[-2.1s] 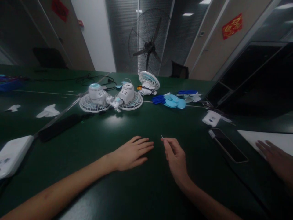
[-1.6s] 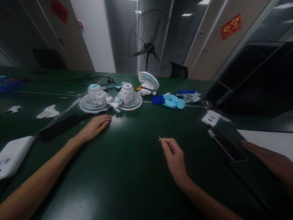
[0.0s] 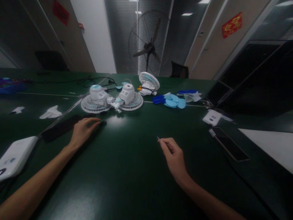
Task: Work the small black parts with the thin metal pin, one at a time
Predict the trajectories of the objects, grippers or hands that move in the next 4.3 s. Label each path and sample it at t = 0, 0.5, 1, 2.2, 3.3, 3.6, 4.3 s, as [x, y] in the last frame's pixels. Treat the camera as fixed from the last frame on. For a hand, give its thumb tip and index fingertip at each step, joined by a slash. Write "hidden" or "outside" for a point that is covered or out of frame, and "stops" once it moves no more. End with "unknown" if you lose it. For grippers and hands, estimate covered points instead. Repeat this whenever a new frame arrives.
thin metal pin: [158, 138] [158, 138] [158, 139] [154, 142] [142, 158] [150, 147] [150, 146]
small black plastic part: [103, 123] [103, 123] [104, 123] [109, 127] [136, 159] [137, 159] [113, 126]
left hand: [99, 124]/[100, 121] [100, 124]/[101, 121] [103, 125]/[103, 123] [110, 127]/[110, 127] [139, 166]/[145, 152] [139, 164]/[142, 159] [111, 130]/[114, 125]
right hand: [162, 142]/[158, 143] [162, 142]/[158, 143] [162, 142]/[158, 143] [158, 145]/[155, 146] [148, 159]/[144, 161] [154, 150]/[151, 152] [156, 149]/[153, 151]

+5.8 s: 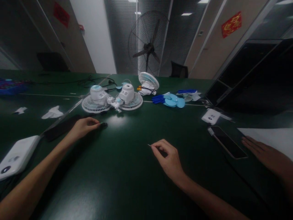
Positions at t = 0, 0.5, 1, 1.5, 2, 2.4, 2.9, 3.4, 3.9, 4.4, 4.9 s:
thin metal pin: [149, 145] [149, 145] [149, 145] [145, 150] [142, 157] [144, 158] [142, 159] [145, 160] [143, 159] [143, 156] [145, 153]
small black plastic part: [103, 125] [104, 125] [104, 125] [129, 143] [134, 156] [135, 157] [136, 158] [135, 157] [136, 159] [138, 159] [113, 127]
left hand: [100, 126]/[98, 124] [101, 125]/[100, 124] [103, 125]/[102, 124] [127, 145]/[129, 144] [137, 160]/[140, 158] [137, 160]/[140, 158] [139, 163]/[142, 159] [136, 161]/[139, 158] [138, 164]/[140, 161] [136, 166]/[142, 164] [110, 129]/[114, 127]
right hand: [154, 147]/[151, 149] [154, 147]/[151, 149] [154, 147]/[152, 150] [151, 151]/[148, 153] [148, 158]/[145, 159] [150, 159]/[147, 161] [148, 160]/[144, 162] [150, 160]/[148, 163] [149, 160]/[146, 162] [149, 158]/[146, 159] [151, 155]/[148, 156]

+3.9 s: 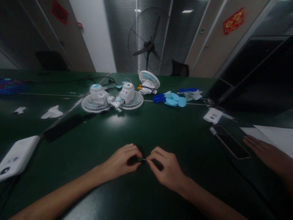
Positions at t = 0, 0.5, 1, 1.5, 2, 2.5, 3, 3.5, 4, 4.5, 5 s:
thin metal pin: [144, 159] [145, 157] [147, 154] [147, 154] [146, 154] [147, 155] stops
small black plastic part: [137, 159] [139, 160] [114, 127] [102, 122] [102, 121] [104, 122] [104, 122] [104, 122] [118, 133] [138, 154] [138, 156]
left hand: [139, 164]/[142, 161] [138, 167]/[143, 164] [110, 129]/[114, 127] [97, 127]/[97, 121] [101, 122]/[98, 119] [105, 123]/[102, 121] [105, 121]/[102, 122] [104, 122]/[102, 122] [119, 134]/[117, 134] [138, 159]/[143, 152] [140, 162]/[145, 154]

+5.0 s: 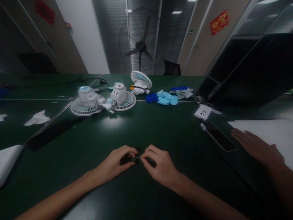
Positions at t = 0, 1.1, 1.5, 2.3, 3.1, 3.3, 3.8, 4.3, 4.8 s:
thin metal pin: [138, 158] [135, 164] [135, 163] [138, 159] [137, 159] [137, 159] [137, 160] [138, 158] [139, 158]
small black plastic part: [130, 158] [130, 160] [130, 161] [114, 136] [98, 126] [99, 126] [99, 125] [114, 133] [129, 156]
tiny green circuit board: [133, 159] [131, 164] [131, 165] hidden hidden hidden hidden hidden [132, 157]
left hand: [132, 164]/[137, 155] [131, 166]/[139, 154] [132, 168]/[141, 155] [110, 138]/[116, 135] [94, 126]/[93, 124] [98, 126]/[99, 123] [100, 125]/[100, 124] [110, 138]/[117, 134] [131, 160]/[135, 154]
right hand: [144, 158]/[141, 160] [141, 165]/[139, 166] [142, 165]/[139, 167] [144, 160]/[141, 161] [143, 161]/[140, 162] [143, 161]/[140, 162] [143, 161]/[140, 162] [143, 159]/[141, 160] [145, 159]/[143, 160]

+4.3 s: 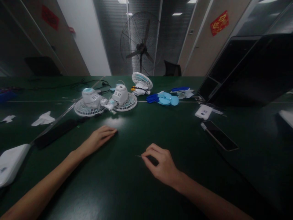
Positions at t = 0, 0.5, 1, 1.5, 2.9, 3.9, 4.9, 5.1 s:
thin metal pin: [139, 156] [141, 157] [136, 161] [138, 159] [143, 149] [143, 150] [140, 155] [139, 157]
small black plastic part: [116, 132] [131, 154] [132, 157] [133, 157] [104, 126] [104, 126] [131, 153] [132, 155]
tiny green circuit board: hidden [134, 155] [134, 163] [134, 173] [136, 173] hidden [132, 154] [134, 157]
left hand: [113, 137]/[119, 133] [132, 158]/[137, 153] [133, 163]/[139, 157] [131, 170]/[141, 157] [133, 175]/[134, 173] [101, 127]/[101, 124] [131, 157]/[134, 154] [133, 160]/[137, 157]
right hand: [145, 157]/[142, 158] [146, 157]/[144, 159] [142, 162]/[138, 162] [145, 160]/[142, 161] [148, 149]/[147, 153] [148, 150]/[146, 153] [146, 156]/[143, 158] [145, 158]/[143, 159]

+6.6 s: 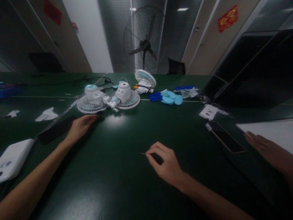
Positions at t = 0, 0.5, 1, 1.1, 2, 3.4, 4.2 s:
small black plastic part: [100, 119] [100, 118] [101, 118] [101, 118] [133, 153] [134, 155] [133, 155]
left hand: [96, 121]/[96, 116] [100, 118]/[99, 114] [101, 119]/[99, 114] [101, 119]/[99, 114] [135, 157]/[141, 149] [136, 161]/[143, 151] [134, 161]/[139, 154]

